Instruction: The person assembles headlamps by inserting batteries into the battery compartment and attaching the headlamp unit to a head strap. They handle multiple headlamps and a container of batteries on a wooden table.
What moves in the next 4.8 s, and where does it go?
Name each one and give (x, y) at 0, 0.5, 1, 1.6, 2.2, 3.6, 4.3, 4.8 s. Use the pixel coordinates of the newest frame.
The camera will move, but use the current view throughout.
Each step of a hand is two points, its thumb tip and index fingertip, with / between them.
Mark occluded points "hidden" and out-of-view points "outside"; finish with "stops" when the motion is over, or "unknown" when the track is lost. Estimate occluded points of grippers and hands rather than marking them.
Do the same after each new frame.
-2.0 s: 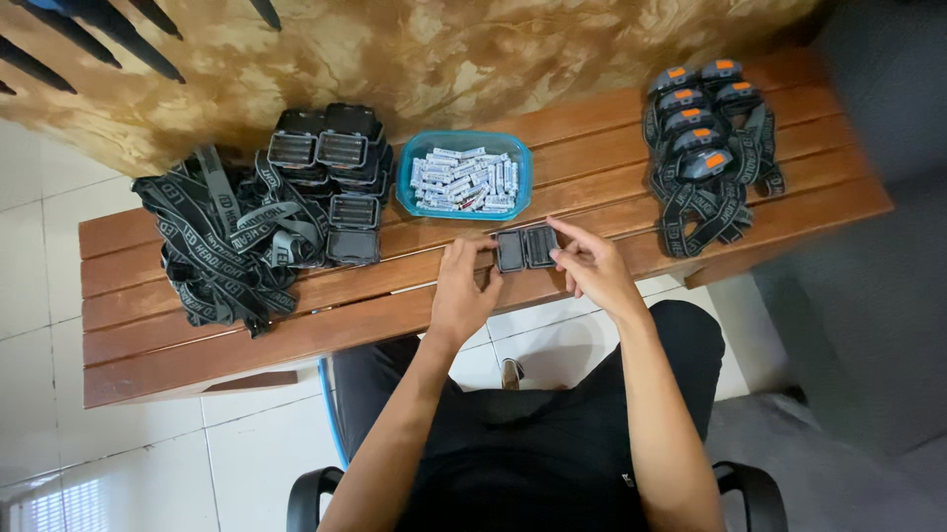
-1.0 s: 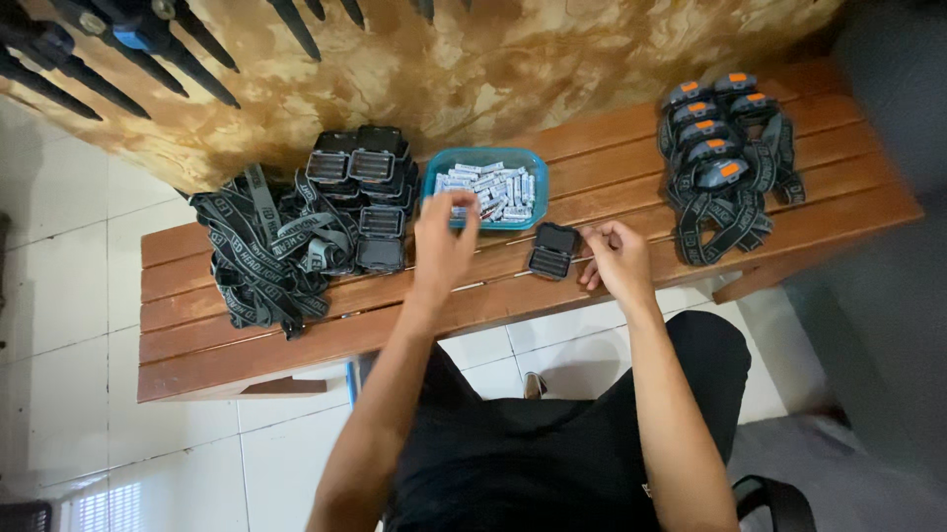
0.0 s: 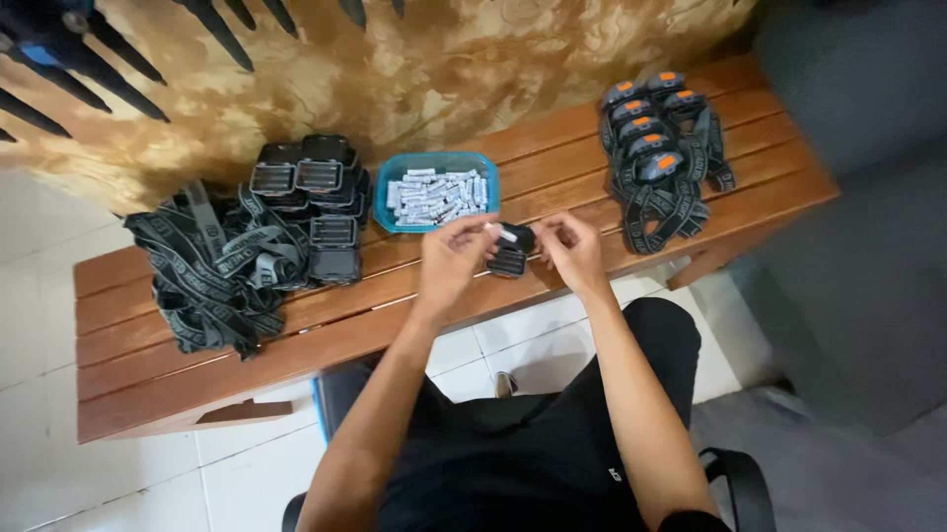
white AAA battery: (503, 233) (543, 219) (561, 224) (555, 215) (534, 234) (498, 247) stops
left hand: (498, 232)/(496, 217) (513, 258)/(494, 228) (507, 283)/(489, 238) (514, 274)/(485, 233) (511, 277)/(491, 230) (505, 277)/(495, 230) stops
right hand: (537, 230)/(535, 228) (551, 227)/(551, 218) (563, 222)/(566, 211) (554, 220)/(552, 206) (544, 225)/(539, 215) (507, 245)/(502, 238) (507, 249)/(513, 211) (507, 249)/(514, 231)

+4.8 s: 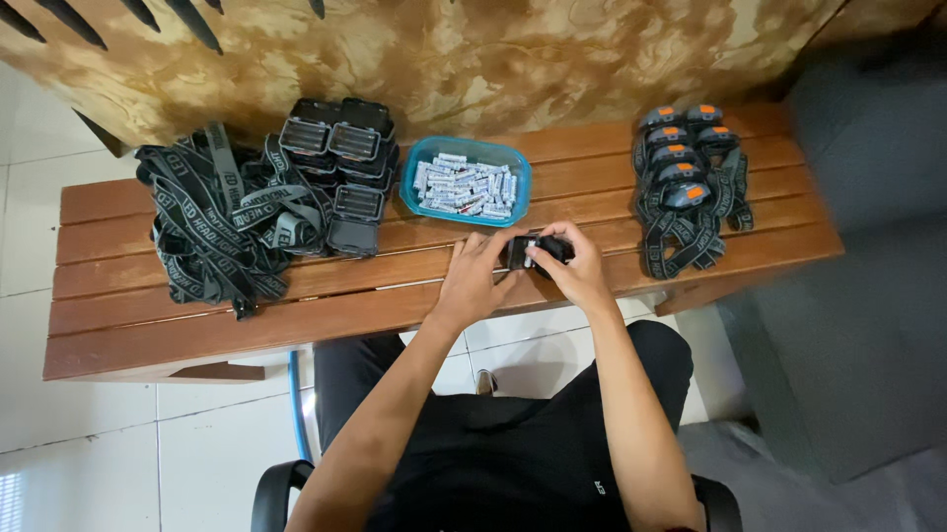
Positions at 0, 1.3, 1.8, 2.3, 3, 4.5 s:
black headlamp unit with orange button: (536, 251) (554, 238) (552, 239) (555, 238) (544, 244) (544, 250)
white AAA battery: hidden hidden (524, 195) (566, 229) (571, 229) (530, 249)
left hand: (519, 277)/(524, 235) (478, 205)/(476, 200) (526, 206)/(522, 195) (563, 247)/(569, 218) (548, 268)/(527, 222) (526, 279)/(525, 229)
right hand: (531, 250)/(541, 234) (579, 233)/(591, 218) (578, 235)/(589, 222) (584, 233)/(585, 228) (583, 237)/(584, 232) (531, 269)/(544, 235)

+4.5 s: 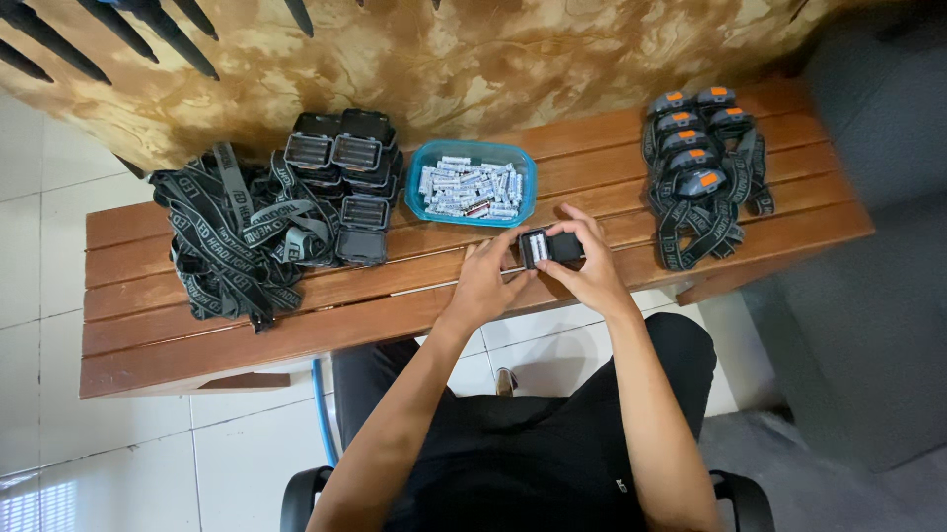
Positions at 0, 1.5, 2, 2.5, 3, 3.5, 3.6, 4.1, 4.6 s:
white AAA battery: hidden hidden hidden (461, 179) (550, 241) (552, 275) (546, 275) (562, 234) (541, 236)
left hand: (533, 278)/(529, 227) (472, 196)/(476, 180) (453, 199)/(448, 194) (479, 178)/(482, 175) (539, 239)/(542, 235) (546, 275)/(543, 267) (542, 270)/(537, 261) (550, 272)/(535, 219) (542, 272)/(531, 220)
right hand: (538, 267)/(549, 233) (549, 245)/(563, 215) (562, 240)/(574, 217) (575, 235)/(586, 216) (582, 236)/(589, 226) (561, 276)/(558, 271) (548, 282)/(545, 271) (562, 237)/(568, 219) (540, 240)/(542, 222)

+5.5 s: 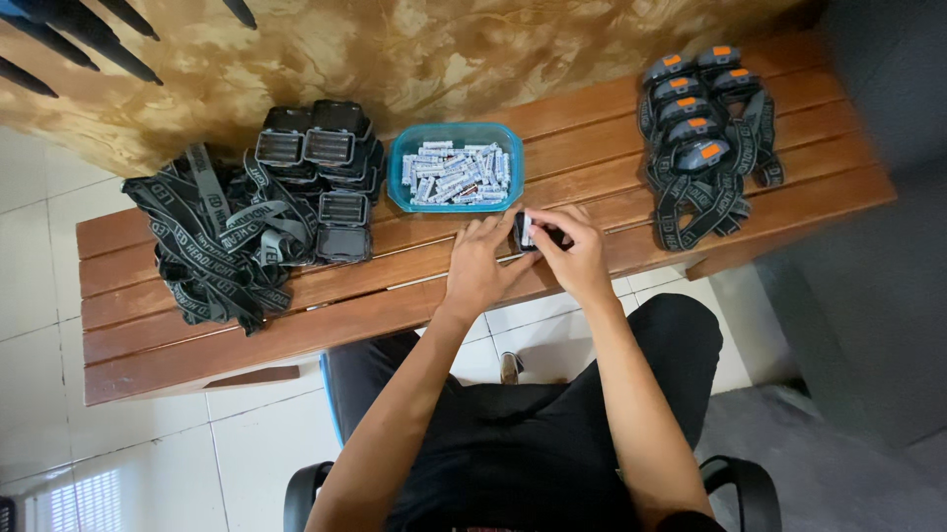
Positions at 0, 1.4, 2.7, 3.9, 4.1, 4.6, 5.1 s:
left hand: (533, 260)/(519, 205) (529, 246)/(525, 218) (533, 261)/(526, 221) (507, 233)/(509, 209) (510, 238)/(514, 214) (534, 265)/(531, 222) (519, 251)/(514, 214)
right hand: (527, 229)/(526, 213) (539, 234)/(552, 200) (529, 241)/(544, 229) (553, 244)/(547, 206) (543, 243)/(547, 212) (538, 244)/(544, 217) (531, 240)/(540, 211)

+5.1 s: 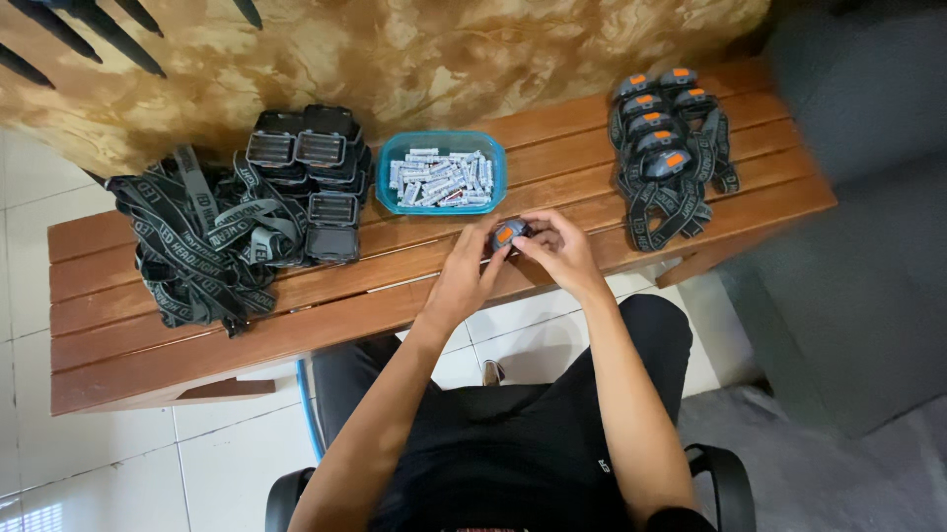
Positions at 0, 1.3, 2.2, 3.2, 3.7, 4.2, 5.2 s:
black headlamp unit with orange button: (509, 236) (508, 243) (502, 241) (520, 259) (682, 213) (744, 238) (632, 237)
left hand: (505, 251)/(500, 216) (499, 243)/(502, 228) (492, 237)/(493, 215) (499, 245)/(496, 239) (477, 230)/(488, 247) (476, 229)/(485, 248) (480, 230)/(491, 242)
right hand: (516, 242)/(524, 215) (516, 245)/(519, 227) (500, 276)/(511, 212) (507, 276)/(520, 234) (643, 227)/(700, 192) (684, 250)/(765, 215) (598, 250)/(647, 219)

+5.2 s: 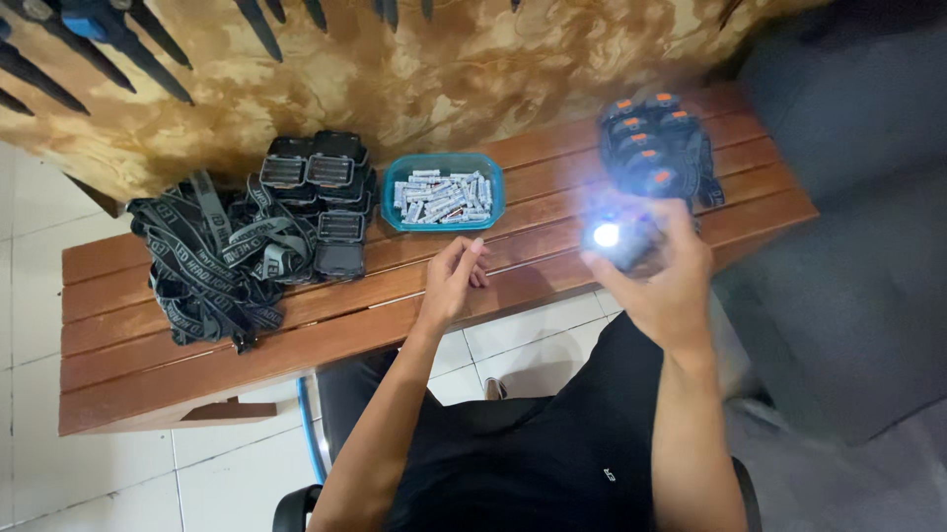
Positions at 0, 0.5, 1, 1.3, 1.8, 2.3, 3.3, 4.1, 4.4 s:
black headlamp unit with orange button: (618, 239) (565, 243) (523, 241) (514, 244) (511, 246) (510, 247) (506, 258) (508, 232) (510, 232)
black and gray head strap: (265, 238) (265, 238) (265, 238) (265, 238) (265, 238) (265, 238) (265, 238) (251, 236) (216, 213)
left hand: (477, 242)/(488, 254) (478, 241)/(487, 253) (500, 254)/(502, 231) (502, 263)/(491, 227) (501, 264)/(491, 230) (501, 264)/(490, 230) (492, 248)/(478, 250) (243, 229)/(237, 209) (174, 203)/(168, 186)
right hand: (588, 253)/(632, 222) (535, 253)/(557, 228) (511, 255)/(525, 226) (510, 260)/(514, 230) (508, 260)/(512, 234) (509, 260)/(511, 236) (491, 274)/(498, 233) (505, 251)/(518, 215) (506, 250)/(520, 218)

